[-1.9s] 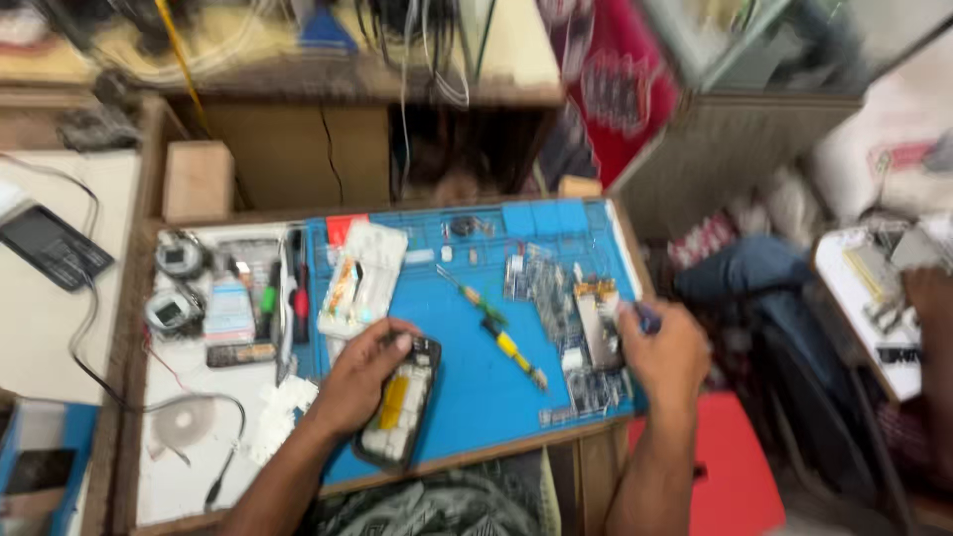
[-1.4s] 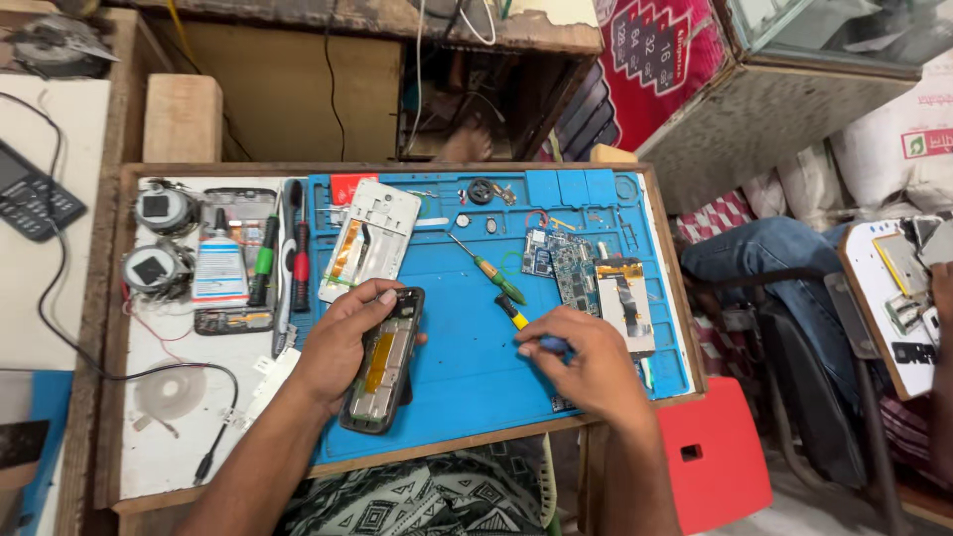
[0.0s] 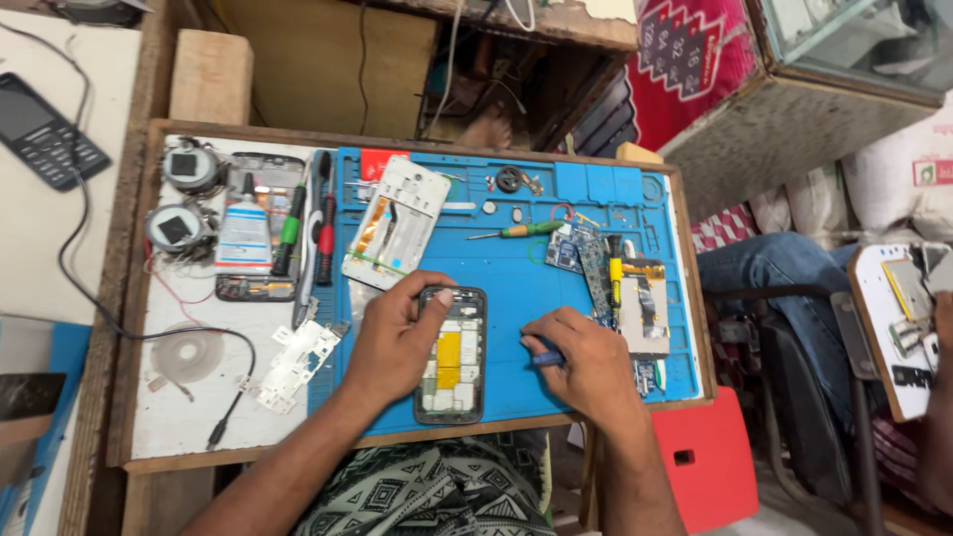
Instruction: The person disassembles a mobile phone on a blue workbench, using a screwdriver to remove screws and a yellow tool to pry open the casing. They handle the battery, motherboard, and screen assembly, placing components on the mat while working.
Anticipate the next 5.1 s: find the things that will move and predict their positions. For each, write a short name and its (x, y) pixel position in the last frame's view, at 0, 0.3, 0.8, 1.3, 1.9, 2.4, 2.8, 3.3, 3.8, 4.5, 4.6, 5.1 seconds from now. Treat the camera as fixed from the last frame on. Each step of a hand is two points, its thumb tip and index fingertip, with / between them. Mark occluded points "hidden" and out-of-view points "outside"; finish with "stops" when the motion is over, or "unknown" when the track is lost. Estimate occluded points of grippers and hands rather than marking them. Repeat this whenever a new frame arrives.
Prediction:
opened black phone with yellow tape: (450, 356) (458, 350) (457, 353) (457, 351) (467, 365) (472, 364) (476, 366) (475, 367) (478, 370) stops
blue-handled screwdriver: (548, 359) (531, 364) (528, 352) (584, 336) (524, 314) (518, 320) (527, 314) (545, 293) (587, 326) (555, 326) stops
left hand: (448, 297)/(455, 290) (452, 300)/(456, 287) (451, 300)/(459, 291) (461, 320)/(465, 282) (474, 331)/(459, 299) (475, 339)/(459, 295) (475, 338)/(460, 300) (475, 339)/(464, 303) (477, 346)/(482, 299) (479, 349)/(486, 305) stops
right hand: (525, 341)/(526, 329) (524, 348)/(525, 335) (526, 340)/(538, 333) (555, 320)/(555, 329) (494, 319)/(495, 316) (490, 318)/(491, 309) (495, 318)/(494, 309) (529, 309)/(521, 288) (570, 336)/(643, 314) (530, 335)/(590, 323) stops

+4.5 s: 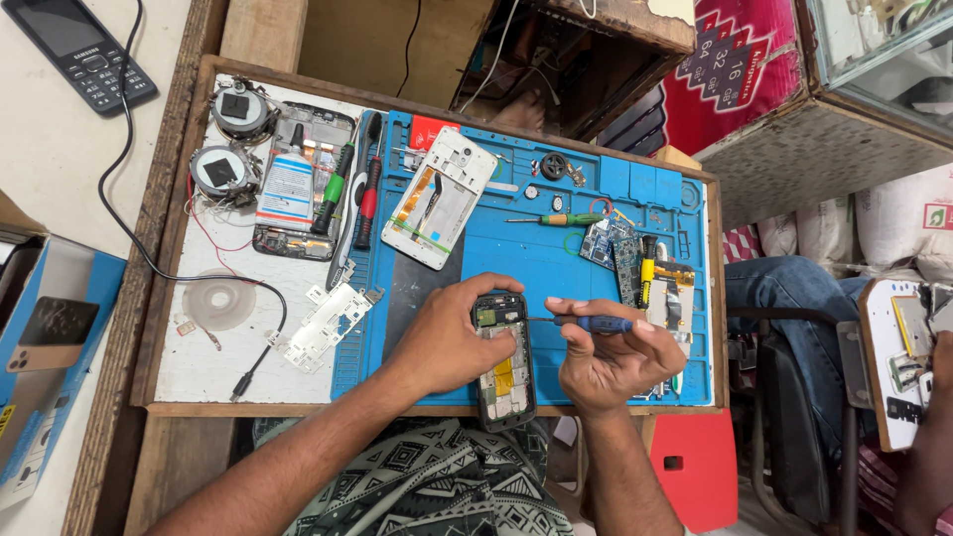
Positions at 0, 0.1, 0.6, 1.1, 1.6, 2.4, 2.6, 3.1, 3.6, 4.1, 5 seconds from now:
right hand: (564, 329)/(630, 324) (565, 330)/(631, 324) (566, 325)/(630, 320) (575, 319)/(639, 312) (572, 328)/(632, 320) (576, 324)/(641, 317) (577, 328)/(640, 320) (571, 327)/(633, 320) (575, 323)/(639, 317) (572, 319)/(634, 313) (578, 314)/(637, 298)

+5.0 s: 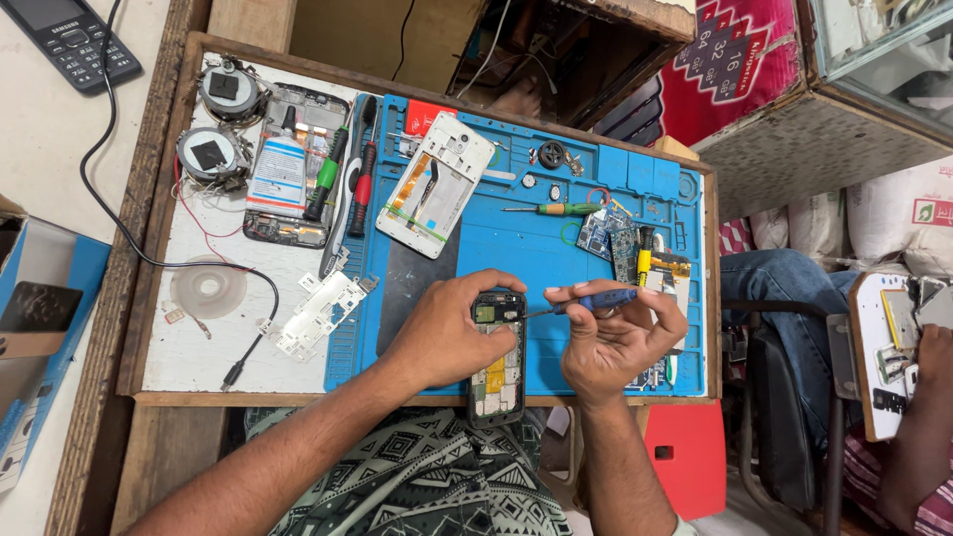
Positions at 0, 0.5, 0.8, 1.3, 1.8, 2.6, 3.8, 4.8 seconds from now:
opened black phone with yellow tape: (496, 359) (494, 362) (492, 364) (490, 364) (487, 366) (491, 364) (512, 350) (511, 345)
blue-handled screwdriver: (593, 302) (593, 305) (595, 312) (595, 320) (589, 330) (610, 319) (632, 299) (585, 320)
left hand: (505, 333)/(520, 294) (510, 336)/(518, 298) (510, 338)/(519, 299) (512, 340)/(519, 305) (513, 337)/(517, 303) (510, 333)/(517, 301) (494, 299)/(507, 286) (495, 304)/(499, 297)
right hand: (576, 306)/(636, 290) (575, 307)/(638, 294) (571, 316)/(640, 307) (565, 328)/(636, 318) (556, 339)/(631, 331) (589, 325)/(661, 315) (634, 301)/(698, 264) (555, 323)/(623, 318)

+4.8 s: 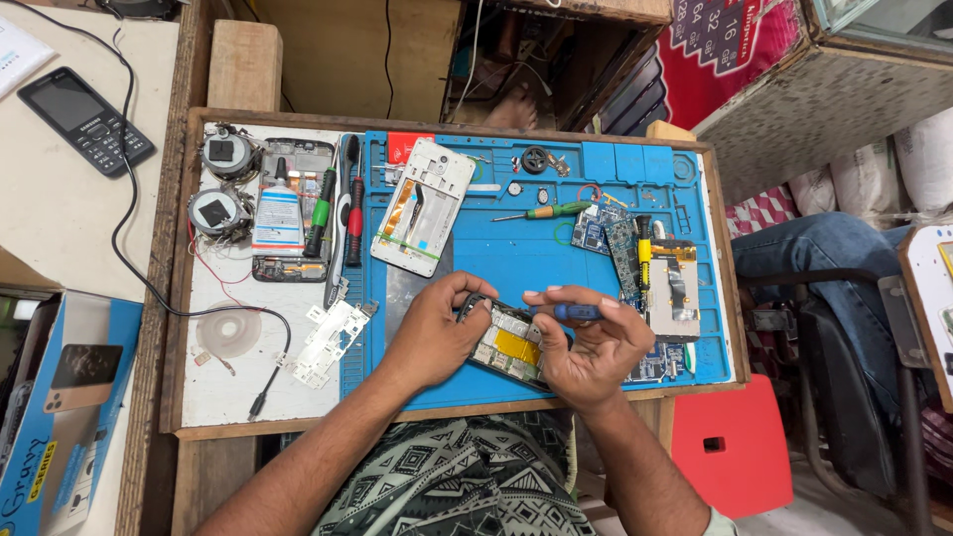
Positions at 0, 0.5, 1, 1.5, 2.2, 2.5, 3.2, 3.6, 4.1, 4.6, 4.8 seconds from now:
blue-handled screwdriver: (566, 311) (557, 312) (557, 311) (557, 311) (547, 305) (544, 296) (550, 291) (535, 300) (537, 288) (553, 282) (551, 289)
left hand: (488, 308)/(492, 300) (489, 309)/(494, 300) (489, 310)/(494, 301) (490, 310)/(496, 301) (491, 322)/(505, 304) (490, 323)/(507, 304) (492, 325)/(508, 307) (493, 326)/(508, 306) (494, 326)/(507, 306) (498, 329)/(504, 296) (503, 352)/(509, 299)
right hand: (541, 317)/(599, 304) (534, 319)/(587, 306) (535, 318)/(589, 306) (534, 319)/(589, 308) (530, 317)/(577, 291) (525, 311)/(565, 278) (520, 307)/(576, 268) (519, 313)/(556, 275) (523, 298)/(557, 266) (535, 293)/(576, 250) (534, 300)/(580, 263)

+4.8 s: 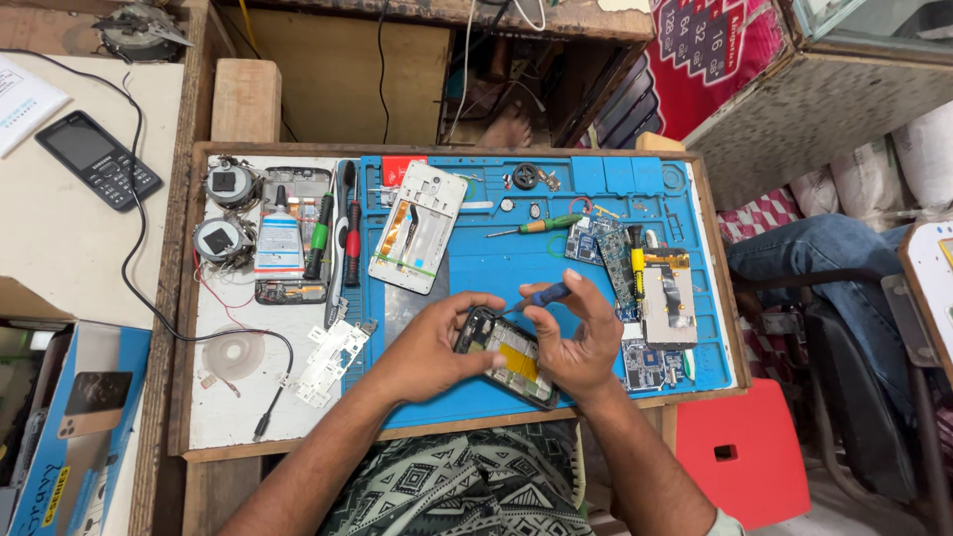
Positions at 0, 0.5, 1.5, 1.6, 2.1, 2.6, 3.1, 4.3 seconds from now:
opened black phone with yellow tape: (508, 357) (507, 353) (390, 316) (379, 319) (256, 296) (194, 348) (490, 355) (512, 346)
blue-handled screwdriver: (542, 296) (553, 306) (766, 299) (763, 295) (711, 298) (702, 300) (717, 308) (716, 296)
phone screen assembly with flex cable: (669, 296) (669, 296) (669, 296) (669, 296) (666, 292) (671, 292) (683, 298) (704, 289)
long dark green circuit board: (615, 261) (615, 261) (615, 261) (615, 261) (615, 261) (615, 261) (615, 261) (633, 235)
small blue circuit board: (582, 241) (582, 241) (582, 241) (582, 241) (582, 241) (582, 241) (582, 241) (597, 223)
left hand: (499, 360)/(504, 308) (497, 349)/(505, 304) (383, 264)/(377, 209) (378, 270)/(378, 218) (246, 244)/(212, 184) (197, 296)/(155, 218) (503, 339)/(506, 304) (590, 238)/(590, 211)
right hand: (527, 308)/(569, 270) (535, 317)/(587, 292) (747, 301)/(790, 273) (745, 304)/(769, 273) (656, 302)/(708, 279) (637, 305)/(710, 280) (672, 298)/(730, 258) (652, 312)/(724, 271)

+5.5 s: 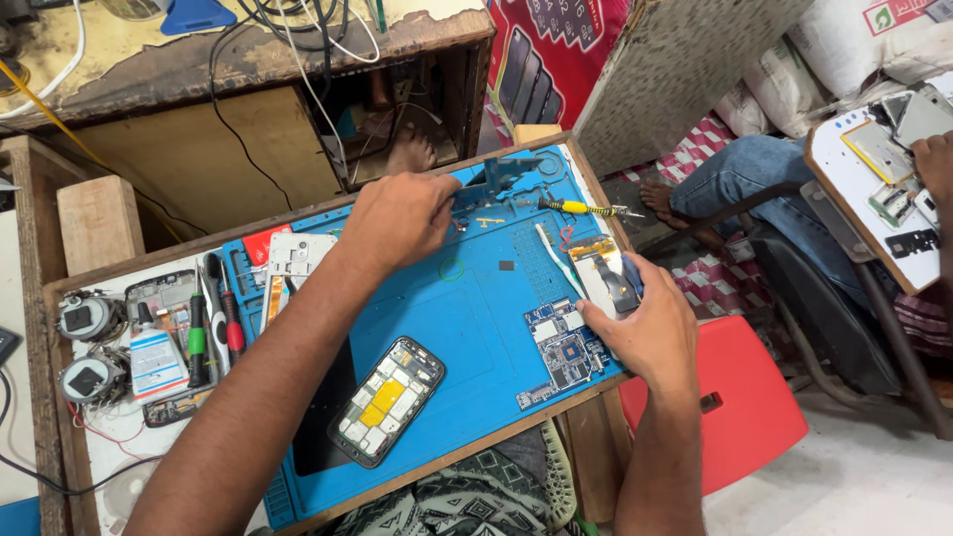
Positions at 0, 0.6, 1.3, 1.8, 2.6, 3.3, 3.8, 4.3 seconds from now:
blue-handled screwdriver: (633, 277) (643, 282) (633, 279) (627, 281) (649, 276) (707, 265) (703, 263) (695, 262)
phone screen assembly with flex cable: (605, 278) (615, 280) (602, 282) (597, 283) (619, 271) (678, 243) (674, 243) (666, 244)
long dark green circuit board: (506, 174) (474, 153) (506, 218) (529, 199) stops
small blue circuit board: (471, 197) (443, 188) (477, 225) (496, 247) (481, 226) (468, 209) stops
left hand: (445, 207)/(446, 199) (421, 194)/(421, 175) (448, 237)/(450, 220) (492, 267)/(475, 202) (477, 242)/(495, 197) (552, 273)/(562, 265) (576, 265)/(579, 253) (575, 401)/(569, 309)
right hand: (581, 307)/(628, 256) (588, 305)/(632, 260) (578, 313)/(623, 263) (575, 314)/(622, 262) (595, 297)/(638, 252) (639, 263)/(698, 232) (634, 264)/(694, 231) (626, 268)/(683, 230)

